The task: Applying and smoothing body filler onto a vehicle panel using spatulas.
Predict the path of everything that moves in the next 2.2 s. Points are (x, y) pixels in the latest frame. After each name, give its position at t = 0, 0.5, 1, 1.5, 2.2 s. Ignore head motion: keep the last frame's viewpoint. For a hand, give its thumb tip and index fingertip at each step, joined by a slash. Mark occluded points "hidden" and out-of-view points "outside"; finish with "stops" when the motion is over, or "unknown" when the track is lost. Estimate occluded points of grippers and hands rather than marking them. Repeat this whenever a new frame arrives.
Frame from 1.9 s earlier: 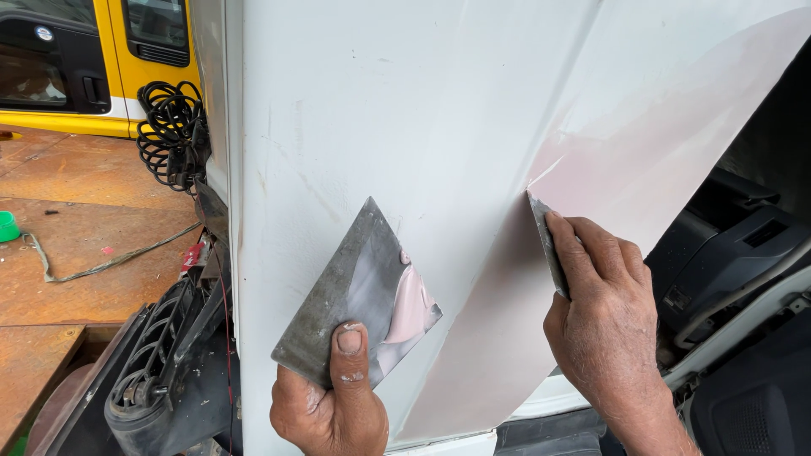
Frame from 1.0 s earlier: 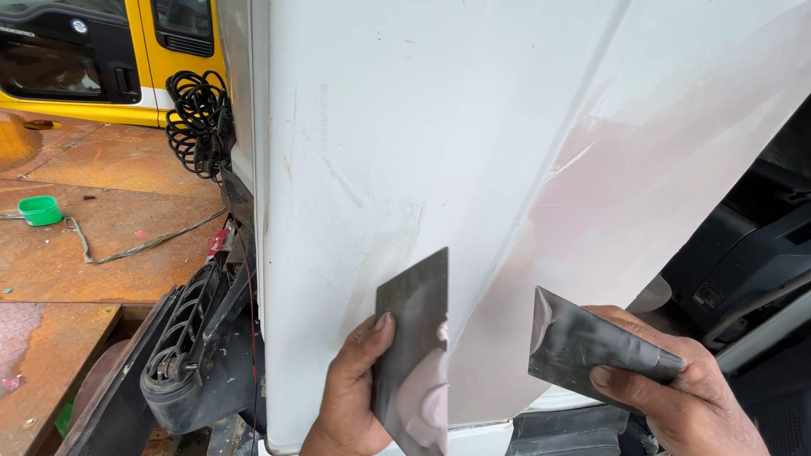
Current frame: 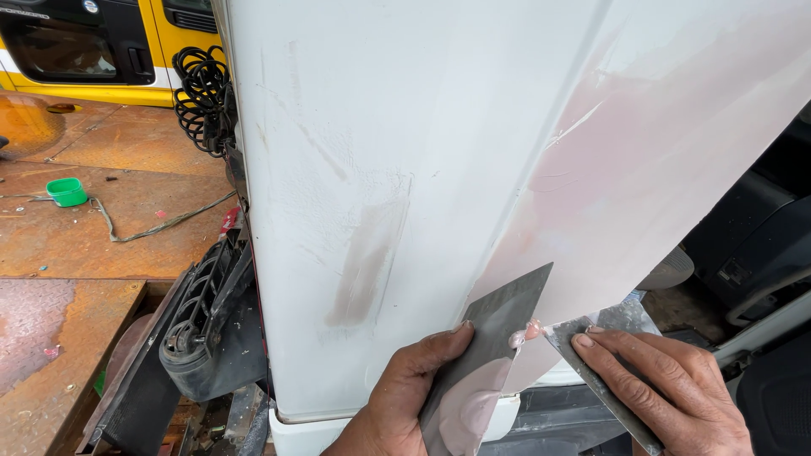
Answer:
wide metal spatula with pink filler: (484, 361) (514, 368) (522, 369) (524, 376) (543, 377)
metal spreading spatula: (608, 358) (632, 369) (649, 399) (620, 413) (648, 403)
left hand: (463, 326)/(506, 342) (489, 330)/(532, 353) (497, 333)/(538, 352) (499, 335)/(531, 351) (516, 337)/(542, 341)
right hand: (611, 406)/(588, 346) (627, 433)/(604, 361) (652, 409)/(644, 372) (638, 431)/(624, 390) (644, 422)/(638, 380)

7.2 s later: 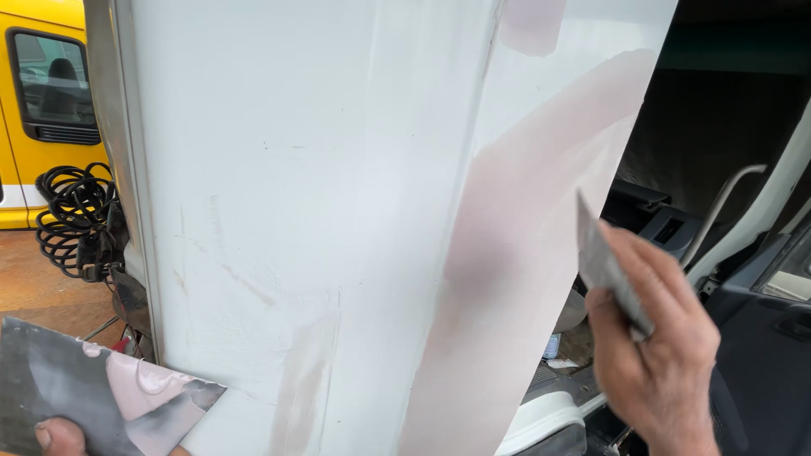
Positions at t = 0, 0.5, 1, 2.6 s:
wide metal spatula with pink filler: hidden hidden (80, 402) (75, 442)
metal spreading spatula: (606, 263) (691, 146) (576, 186) (604, 224)
right hand: (600, 285)/(602, 232) (680, 169)/(693, 136) (582, 232)/(575, 168) (600, 257)/(605, 206)

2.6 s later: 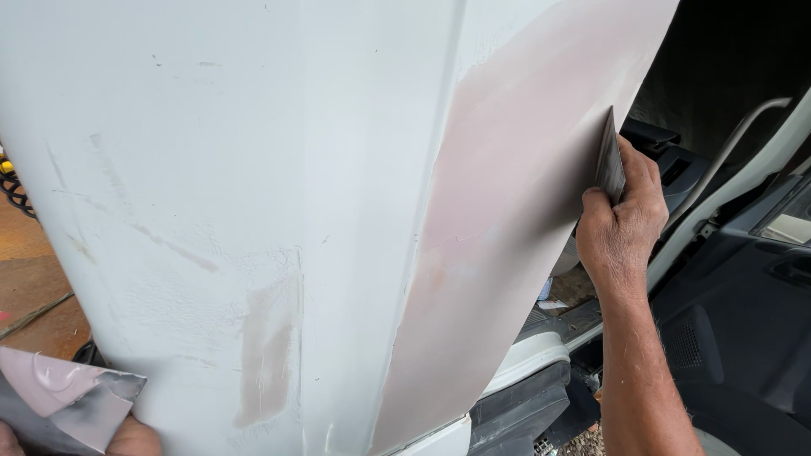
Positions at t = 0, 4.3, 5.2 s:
wide metal spatula with pink filler: (44, 399) (88, 373) (71, 353)
metal spreading spatula: (610, 162) (672, 69) (713, 192)
left hand: outside/(58, 418) outside/(27, 361) outside/(54, 342)
right hand: (602, 199)/(613, 141) (661, 115)/(672, 57) (699, 229)/(727, 166)

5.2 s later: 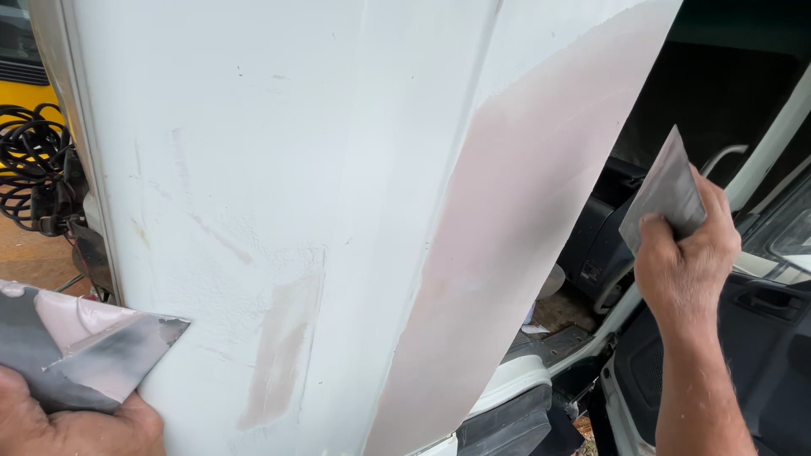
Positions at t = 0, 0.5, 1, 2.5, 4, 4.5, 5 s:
wide metal spatula with pink filler: (70, 348) (71, 355) (73, 360) outside hidden hidden hidden
metal spreading spatula: (664, 193) (674, 62) (613, 78) (525, 149) (660, 51) (576, 189) (522, 320)
right hand: (654, 224)/(673, 171) (676, 100)/(695, 43) (614, 124)/(617, 54) (538, 190)/(522, 133) (665, 87)/(657, 33) (566, 200)/(564, 173) (519, 328)/(504, 298)

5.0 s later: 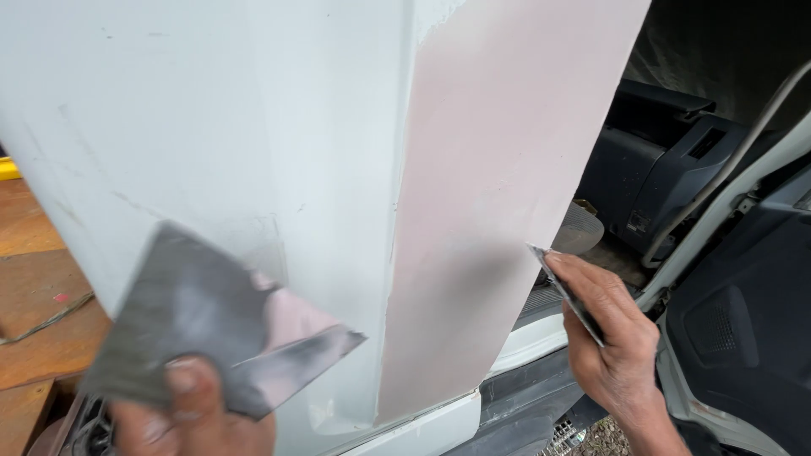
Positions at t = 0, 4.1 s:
metal spreading spatula: (565, 294) (590, 179)
right hand: (561, 302)/(546, 268) (571, 191)/(570, 162)

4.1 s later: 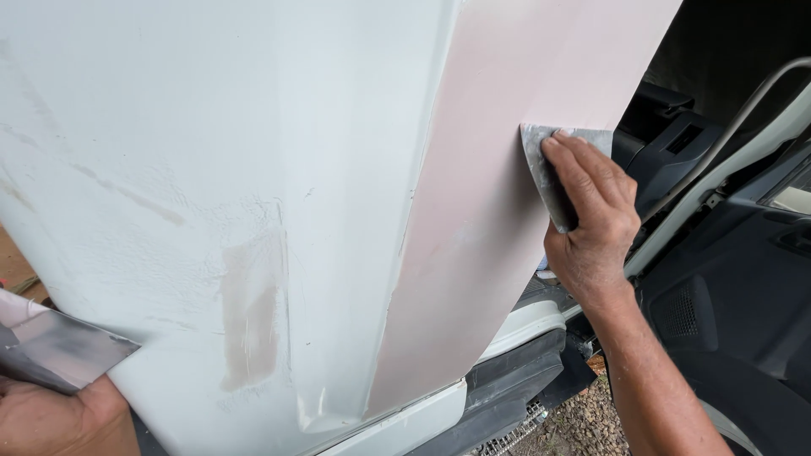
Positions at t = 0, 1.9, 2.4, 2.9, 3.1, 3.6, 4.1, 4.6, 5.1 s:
wide metal spatula with pink filler: (44, 339) hidden outside (289, 392) (387, 359) (455, 353) (27, 367) (81, 348) (84, 335)
metal spreading spatula: (563, 168) (556, 200) (486, 329) (608, 274) (556, 352) (507, 391) (758, 50) outside outside
right hand: (544, 182)/(544, 152) (524, 215)/(534, 190) (486, 346)/(472, 321) (606, 290)/(604, 254) (556, 355)/(543, 320) (509, 416)/(481, 386) (758, 98)/(759, 23) outside (719, 32)/outside

